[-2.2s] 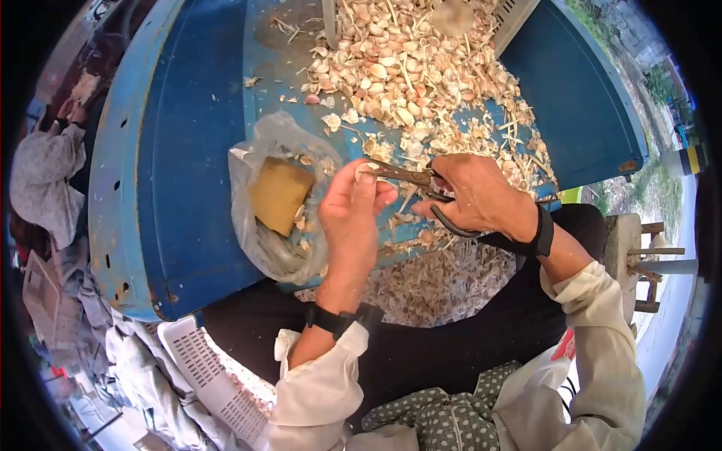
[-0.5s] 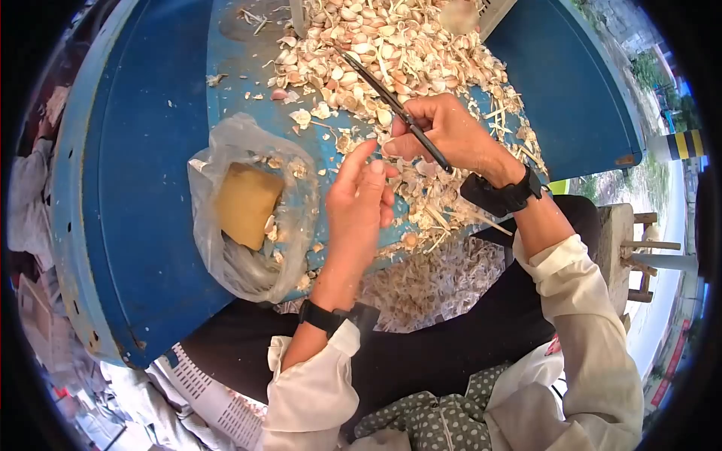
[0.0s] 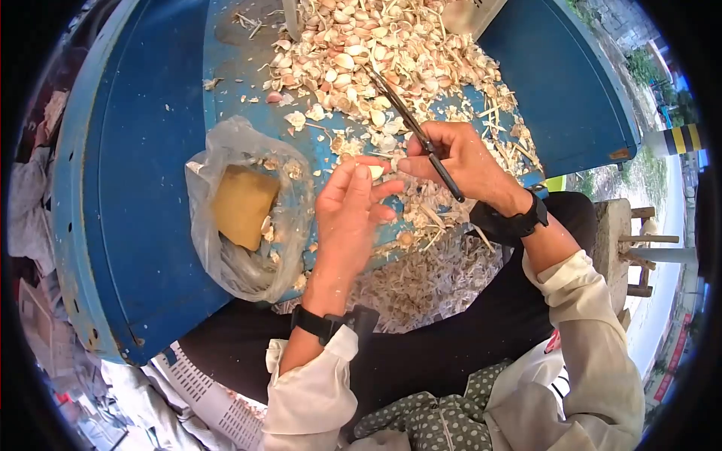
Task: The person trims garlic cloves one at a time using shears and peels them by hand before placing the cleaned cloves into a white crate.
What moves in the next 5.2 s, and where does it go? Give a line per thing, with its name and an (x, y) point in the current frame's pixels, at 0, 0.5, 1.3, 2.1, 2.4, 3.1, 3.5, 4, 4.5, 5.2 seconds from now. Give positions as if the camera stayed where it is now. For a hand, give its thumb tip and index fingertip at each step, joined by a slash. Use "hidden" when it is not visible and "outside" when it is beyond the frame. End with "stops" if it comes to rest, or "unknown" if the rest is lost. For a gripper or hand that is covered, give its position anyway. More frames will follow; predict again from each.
black-handled metal shears: (414, 127) (408, 173) (381, 89) (421, 169) (420, 155) (393, 126) (404, 156) (433, 188) (409, 78) (398, 133)
handful of garlic cloves: (375, 173) (351, 183) (358, 194) (373, 182) (369, 172) (380, 186) (388, 193) (379, 187) (367, 208) (386, 205)
left hand: (363, 163)/(375, 159) (332, 165)/(355, 159) (333, 167)/(357, 168) (369, 175)/(366, 152) (363, 176)/(364, 153) (378, 176)/(379, 161) (393, 181)/(395, 168) (377, 181)/(385, 170) (346, 166)/(367, 179) (371, 167)/(391, 163)
right hand: (401, 165)/(421, 166) (418, 197)/(437, 171) (401, 103)/(407, 96) (423, 201)/(451, 173) (416, 189)/(451, 178) (384, 170)/(394, 157) (412, 197)/(432, 177) (430, 223)/(458, 209) (415, 95)/(430, 89) (390, 176)/(385, 163)

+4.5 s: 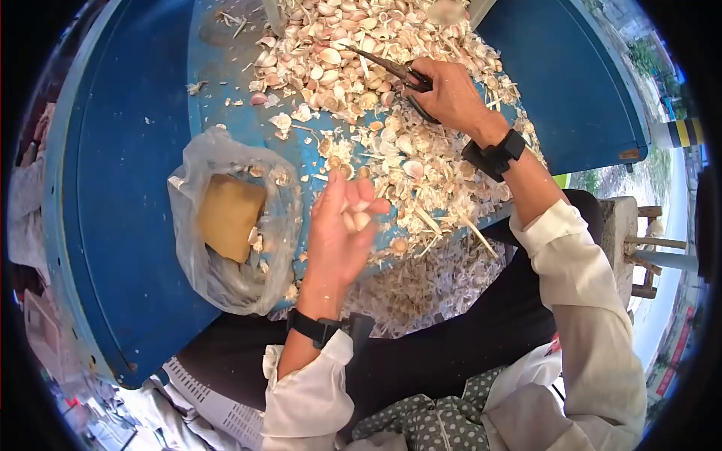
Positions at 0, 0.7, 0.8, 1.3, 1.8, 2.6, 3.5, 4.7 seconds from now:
black-handled metal shears: (400, 72) (386, 136) (379, 154) (395, 177) (383, 93) (414, 173) (552, 120) (365, 84)
handful of garlic cloves: (355, 219) (376, 214) (369, 216) (346, 214) (348, 212) (357, 211) outside hidden
left hand: (331, 173)/(355, 187) (358, 174)/(381, 168) (357, 178)/(376, 169) (327, 186)/(332, 168) (332, 188)/(342, 168) (356, 181)/(363, 166) outside/(224, 437) (308, 292)/(310, 259)
right hand: (408, 90)/(424, 84) (378, 185)/(373, 170) (374, 190)/(378, 173) (401, 212)/(433, 179) (387, 117)/(400, 103) (420, 213)/(455, 179) (534, 132)/(546, 160) (365, 108)/(379, 103)

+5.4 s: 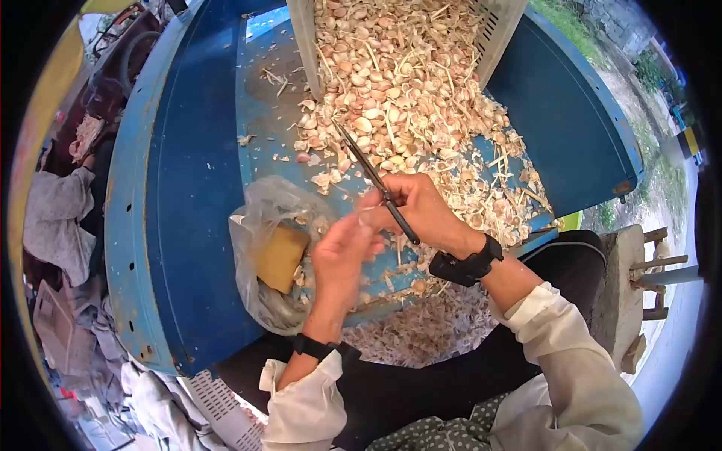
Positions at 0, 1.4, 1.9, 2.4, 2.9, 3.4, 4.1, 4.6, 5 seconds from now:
black-handled metal shears: (381, 187) (399, 202) (381, 165) (362, 151) (340, 152) (371, 181) (423, 220) (420, 170) (398, 144)
handful of garlic cloves: hidden (387, 234) (357, 259) (367, 254) (357, 249) (361, 220) (359, 241) (375, 237) (366, 257)
left hand: (368, 223)/(367, 210) (378, 231)/(386, 227) (348, 232)/(358, 232) (349, 223)/(371, 229) (335, 221)/(357, 222) (360, 223)/(365, 208) (374, 235)/(372, 218) (377, 239)/(387, 231) (353, 224)/(370, 229)
right hand: (367, 215)/(375, 214) (390, 240)/(397, 226) (395, 178)/(404, 170) (369, 170)/(388, 161) (349, 174)/(349, 166) (361, 218)/(369, 209) (431, 251)/(456, 217) (414, 195)/(435, 186) (412, 158)/(418, 154)

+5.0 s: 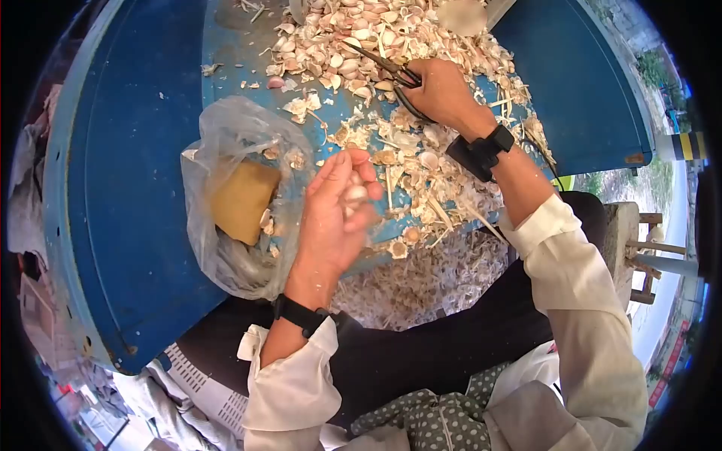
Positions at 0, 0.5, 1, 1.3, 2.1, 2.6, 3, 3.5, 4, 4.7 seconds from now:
black-handled metal shears: (393, 69) (408, 76) (349, 78) (350, 153) (426, 67) (456, 79) (502, 98) (476, 156) (473, 171) (527, 84)
handful of garlic cloves: (353, 196) (362, 189) (349, 185) (360, 185) (389, 186) (423, 183) (457, 157) (399, 179) (396, 187) hidden
left hand: (337, 153)/(360, 160) (345, 150)/(369, 147) (333, 150)/(349, 145) (362, 164)/(370, 165) (363, 148)/(387, 150) (415, 147)/(423, 152) (477, 134)/(470, 133) (424, 179)/(415, 172) (425, 187)/(412, 176) (189, 378)/(186, 371)
right hand: (409, 86)/(417, 82) (395, 111)/(403, 105) (365, 99)/(376, 92) (374, 172)/(395, 155) (451, 86)/(451, 75) (466, 97)/(471, 90) (489, 130)/(483, 124) (489, 181)/(509, 148) (480, 201)/(505, 172) (507, 102)/(513, 103)

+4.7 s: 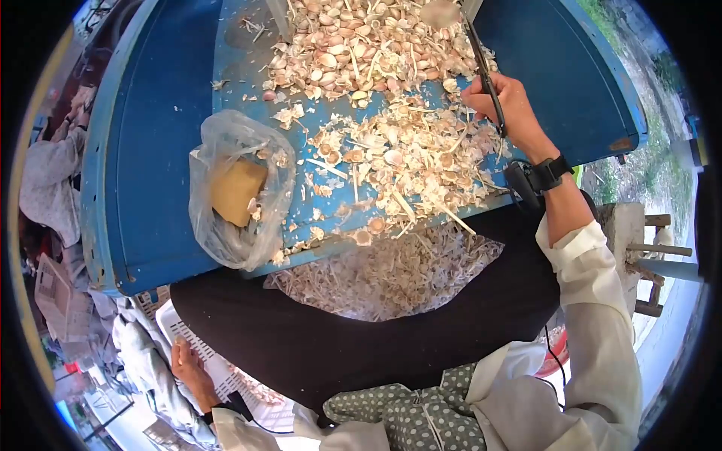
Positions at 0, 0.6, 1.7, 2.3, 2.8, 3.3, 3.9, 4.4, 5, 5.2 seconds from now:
black-handled metal shears: (485, 77) (414, 82) (333, 87) (348, 89) (338, 84) (346, 76) (338, 85) (352, 86) (314, 75) (314, 82)
handful of garlic cloves: hidden hidden (335, 157) (324, 159) (322, 160) (325, 156) (322, 152) (342, 136) (327, 153) (321, 153)
left hand: (184, 342)/(183, 337) (165, 347)/(167, 330) (312, 129)/(340, 130) (304, 131)/(329, 130) (316, 130)/(331, 131) (318, 127)/(334, 128) (316, 127)/(327, 125) (343, 130)/(354, 123) (322, 131)/(328, 131) (308, 134)/(320, 129)
right hand: (465, 96)/(474, 97) (422, 104)/(426, 97) (352, 97)/(357, 87) (344, 124)/(352, 114) (365, 89)/(363, 82) (362, 97)/(369, 88) (367, 99)/(363, 88) (344, 125)/(345, 112) (330, 90)/(339, 83) (333, 96)/(338, 84)

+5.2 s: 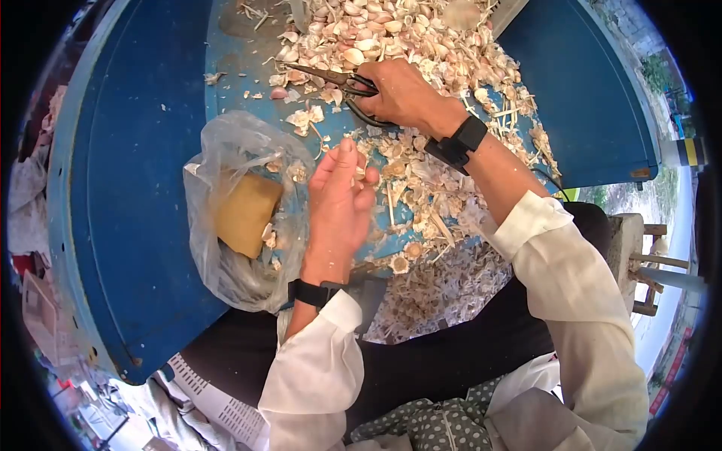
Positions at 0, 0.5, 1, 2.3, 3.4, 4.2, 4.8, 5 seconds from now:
black-handled metal shears: (340, 80) (368, 93) (368, 91) (435, 135) (444, 153) (388, 82) (390, 112) (407, 152)
handful of garlic cloves: (359, 171) (375, 180) (370, 171) (350, 171) (361, 173) (366, 171) (361, 172) (358, 172)
left hand: (345, 147)/(356, 141) (372, 154)/(377, 149) (364, 148)/(370, 142) (360, 153)/(368, 131) (391, 161)/(384, 148) (352, 154)/(361, 147) (344, 146)/(356, 148) (335, 146)/(348, 148)
right hand: (363, 100)/(369, 86) (385, 118)/(391, 109) (381, 112)/(387, 105) (422, 172)/(449, 180) (452, 191)/(484, 158) (392, 103)/(405, 94) (396, 159)/(420, 134) (408, 188)/(440, 155)

